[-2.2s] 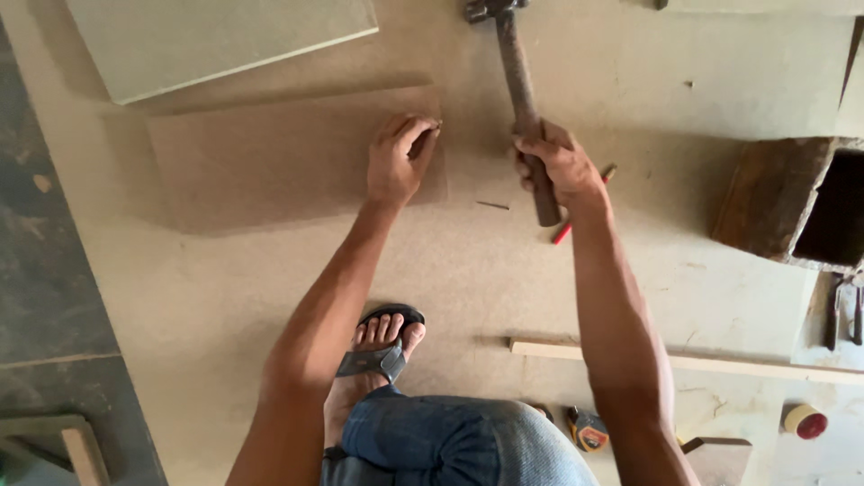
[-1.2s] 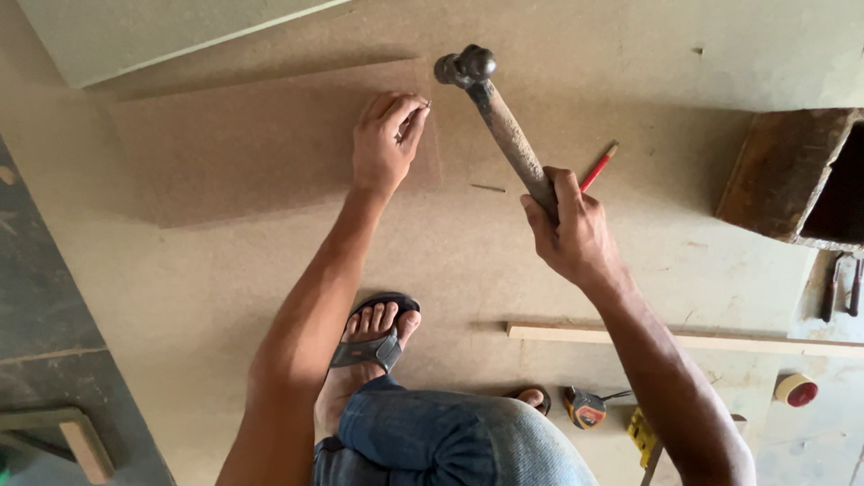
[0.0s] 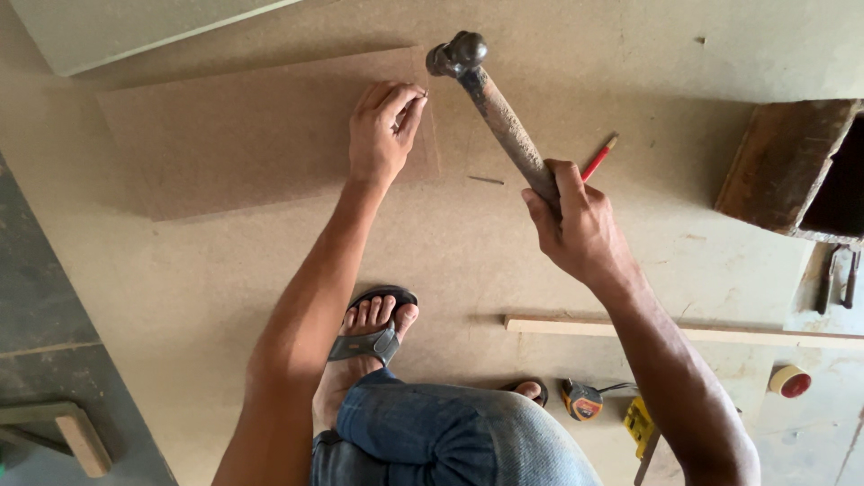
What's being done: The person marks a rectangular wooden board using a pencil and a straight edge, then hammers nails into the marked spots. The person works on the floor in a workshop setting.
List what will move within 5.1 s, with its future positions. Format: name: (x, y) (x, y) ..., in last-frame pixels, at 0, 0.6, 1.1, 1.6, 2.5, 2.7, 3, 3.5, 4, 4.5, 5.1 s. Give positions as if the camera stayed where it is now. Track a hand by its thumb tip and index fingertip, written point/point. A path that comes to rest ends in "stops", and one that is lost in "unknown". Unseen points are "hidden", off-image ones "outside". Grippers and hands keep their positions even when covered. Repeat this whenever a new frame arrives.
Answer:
ball-peen hammer with wooden handle: (510, 135) (505, 135) (510, 138) (491, 146) (488, 149) (498, 138) (486, 152) (489, 149) (488, 148) (484, 153) (517, 91)
left hand: (421, 97)/(418, 94) (423, 98)/(420, 94) (423, 99)/(419, 94) (423, 99)/(417, 96) (422, 100)/(417, 96) (422, 99)/(419, 96) (424, 101)/(418, 98) (424, 98)/(420, 96) (425, 98)/(421, 97) (423, 101)/(418, 99) (385, 109)/(371, 66)
right hand: (528, 193)/(546, 172) (525, 196)/(543, 178) (523, 198)/(545, 175) (508, 197)/(527, 177) (505, 200)/(526, 178) (515, 199)/(537, 177) (501, 198)/(523, 181) (503, 199)/(524, 182) (500, 193)/(520, 177) (496, 201)/(514, 186) (514, 123)/(541, 95)

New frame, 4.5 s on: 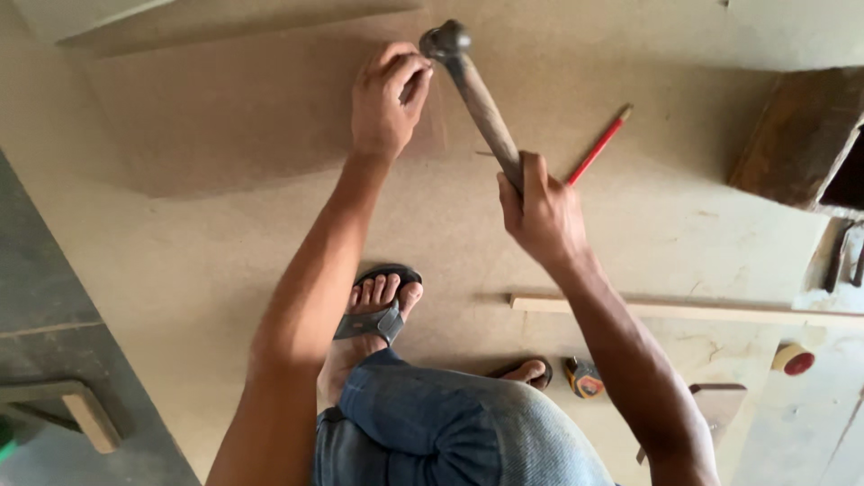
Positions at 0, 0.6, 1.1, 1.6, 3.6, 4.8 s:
ball-peen hammer with wooden handle: (491, 124) (526, 58) (520, 52) (553, 138) (514, 171) (504, 129)
small metal nail: (486, 154) (486, 154) (486, 154) (507, 161) hidden (439, 117)
left hand: (428, 69)/(422, 66) (387, 78)/(372, 30) (404, 78)/(376, 25) (499, 157)/(510, 142) (435, 112)/(428, 111) (436, 112)/(432, 108)
right hand: (503, 175)/(522, 160) (523, 94)/(552, 62) (508, 66)/(536, 31) (555, 110)/(555, 106) (528, 164)/(503, 170) (493, 142)/(489, 142)

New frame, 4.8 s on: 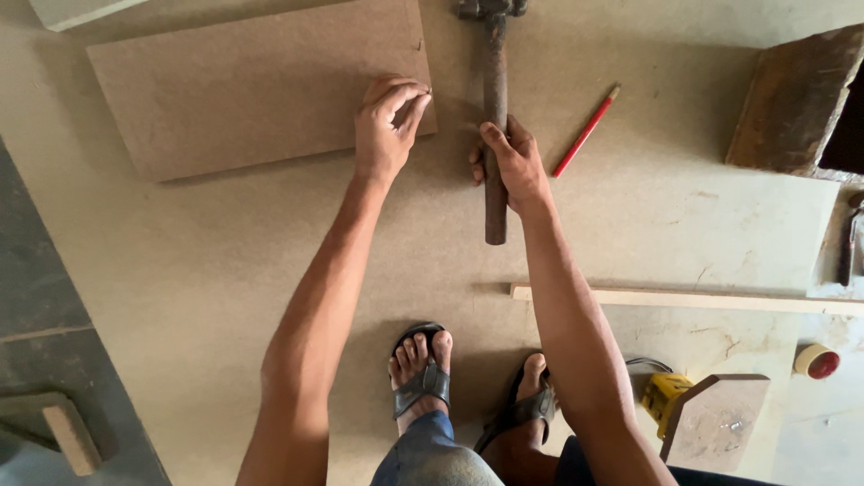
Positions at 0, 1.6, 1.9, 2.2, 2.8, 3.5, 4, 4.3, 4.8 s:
ball-peen hammer with wooden handle: (495, 111) (497, 117) (496, 116) (505, 120) (497, 154) (510, 153) (513, 157) (508, 144) (524, 138)
right hand: (485, 122)/(482, 126) (489, 121)/(488, 129) (489, 124)/(487, 129) (490, 138)/(497, 141) (506, 194)/(522, 179) (517, 213)/(536, 183) (513, 206)/(534, 178) (518, 198)/(538, 174) (527, 203)/(552, 179)

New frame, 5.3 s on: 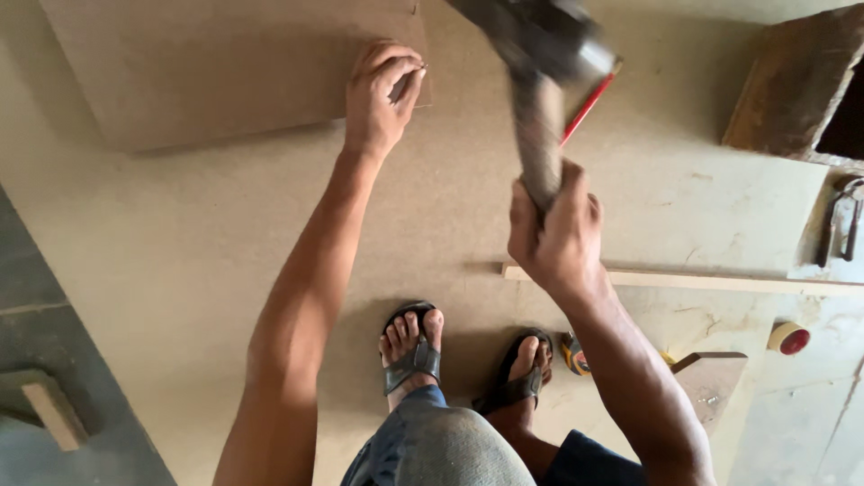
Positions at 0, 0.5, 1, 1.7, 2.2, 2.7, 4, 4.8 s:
ball-peen hammer with wooden handle: (537, 135) (554, 156) (530, 152) (576, 125) (640, 164) (641, 165) (637, 173) (637, 173)
rectangular brown wooden board: (246, 57) (246, 57) (246, 57) (246, 57) (255, 62) (310, 85) (299, 110) (287, 111)
small metal nail: (413, 8) hidden hidden hidden hidden hidden (139, 140) (132, 139)
small metal nail: (424, 68) (422, 67) (420, 69) (422, 68) (419, 66) hidden (114, 82) (117, 82)
left hand: (418, 70)/(416, 68) (418, 69)/(415, 68) (416, 70)/(414, 68) (408, 92)/(381, 8) (357, 130)/outside (356, 129)/(313, 13) (352, 156)/(305, 123) (378, 80)/(367, 33)
right hand: (521, 191)/(544, 174) (519, 193)/(534, 180) (511, 194)/(534, 173) (561, 162)/(586, 153) (621, 187)/(655, 178) (590, 164)/(636, 140) (578, 69)/(572, 47) (802, 94)/(787, 85)

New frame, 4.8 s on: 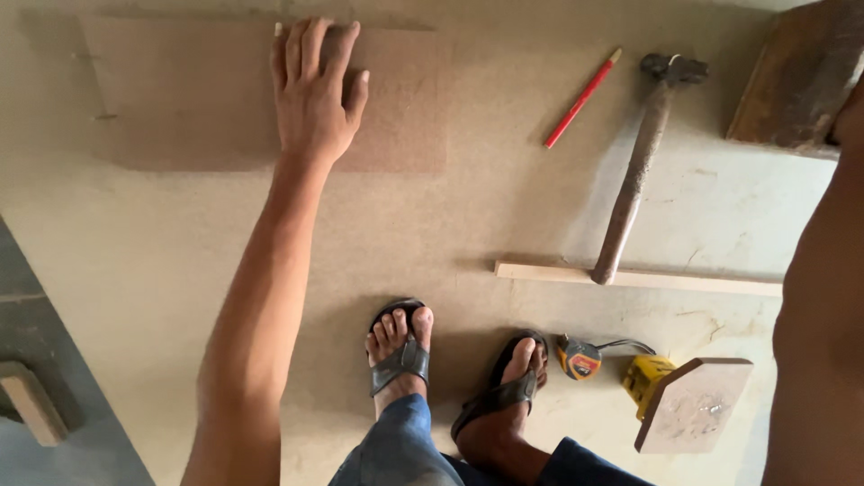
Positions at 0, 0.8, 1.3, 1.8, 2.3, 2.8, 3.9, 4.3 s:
ball-peen hammer with wooden handle: (640, 165) (640, 165) (640, 165) (641, 165) (515, 151) (506, 147) stops
small metal nail: hidden hidden (460, 129) (429, 76) hidden hidden hidden hidden
left hand: (366, 65)/(354, 14) (424, 123)/(413, 75) (453, 139)/(457, 132) (429, 83)/(424, 81) (435, 56)/(426, 63) (440, 58)/(423, 68) unknown

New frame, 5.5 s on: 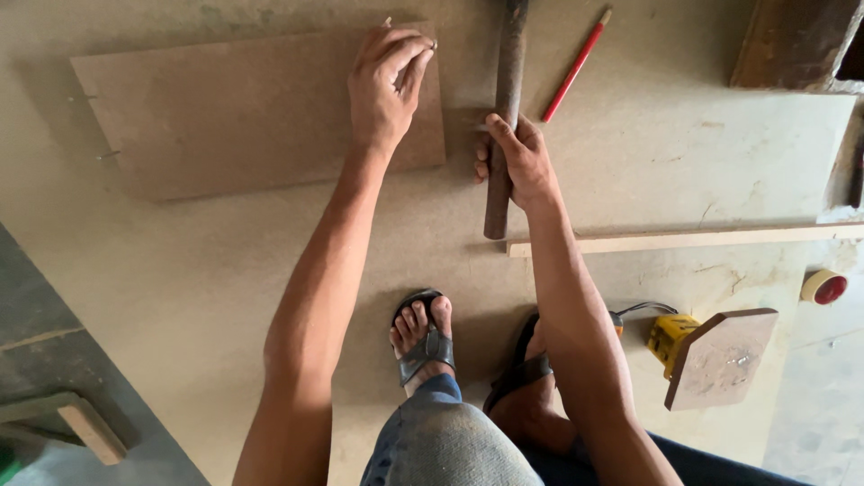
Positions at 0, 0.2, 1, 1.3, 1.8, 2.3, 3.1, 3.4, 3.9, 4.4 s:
ball-peen hammer with wooden handle: (508, 103) (507, 103) (507, 104) (507, 107) (507, 106) (508, 105) (510, 105) (509, 107) (509, 108) (539, 105)
right hand: (493, 115)/(488, 124) (493, 115)/(490, 123) (494, 115)/(489, 122) (494, 116)/(491, 124) (495, 115)/(490, 123) (495, 113)/(491, 123) (497, 114)/(492, 122) (496, 115)/(493, 123) (500, 114)/(492, 122) (539, 151)/(557, 129)

